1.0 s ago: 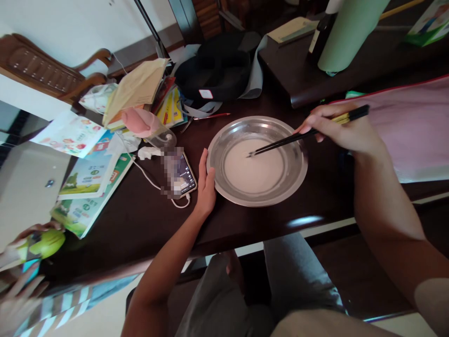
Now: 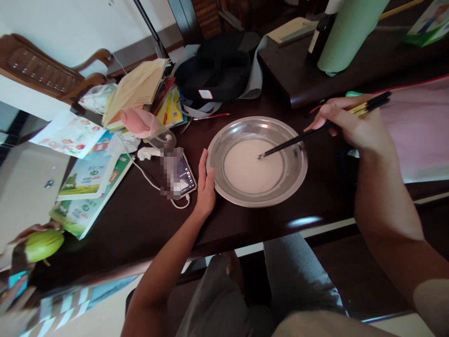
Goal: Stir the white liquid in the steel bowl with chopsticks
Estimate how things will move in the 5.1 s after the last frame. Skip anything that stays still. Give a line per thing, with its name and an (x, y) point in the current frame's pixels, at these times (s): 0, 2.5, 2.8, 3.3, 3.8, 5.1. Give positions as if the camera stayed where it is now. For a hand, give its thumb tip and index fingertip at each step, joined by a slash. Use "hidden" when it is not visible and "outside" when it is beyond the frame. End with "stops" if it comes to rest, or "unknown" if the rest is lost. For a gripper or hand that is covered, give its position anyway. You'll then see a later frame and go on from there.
pair of black chopsticks with gold bands: (326, 126) (300, 139) (308, 141) (302, 144) (298, 145) (304, 138)
right hand: (316, 109)/(312, 128) (298, 129)/(293, 140) (303, 125)/(300, 140) (304, 127)/(300, 142) (305, 127)/(299, 143) (310, 118)/(306, 135)

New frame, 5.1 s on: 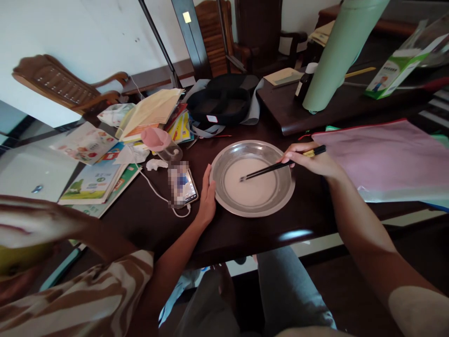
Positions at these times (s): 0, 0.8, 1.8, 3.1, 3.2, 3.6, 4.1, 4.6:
pair of black chopsticks with gold bands: (283, 164) (285, 165) (292, 154) (293, 155) (303, 154) (299, 154) (299, 159) (290, 165)
right hand: (286, 154)/(285, 162) (287, 153)/(287, 163) (292, 145)/(290, 155) (291, 145)/(290, 156) (296, 141)/(296, 155) (295, 143)/(293, 156) (294, 144)/(293, 157) (289, 151)/(289, 162)

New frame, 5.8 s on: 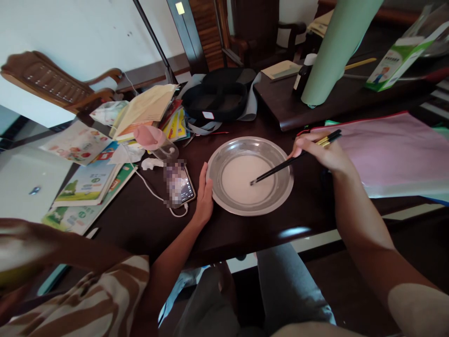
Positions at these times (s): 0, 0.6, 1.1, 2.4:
pair of black chopsticks with gold bands: (296, 158) (280, 161) (287, 156) (287, 155)
right hand: (290, 143)/(290, 157) (282, 151)/(281, 160) (285, 147)/(285, 157) (286, 146)/(286, 156)

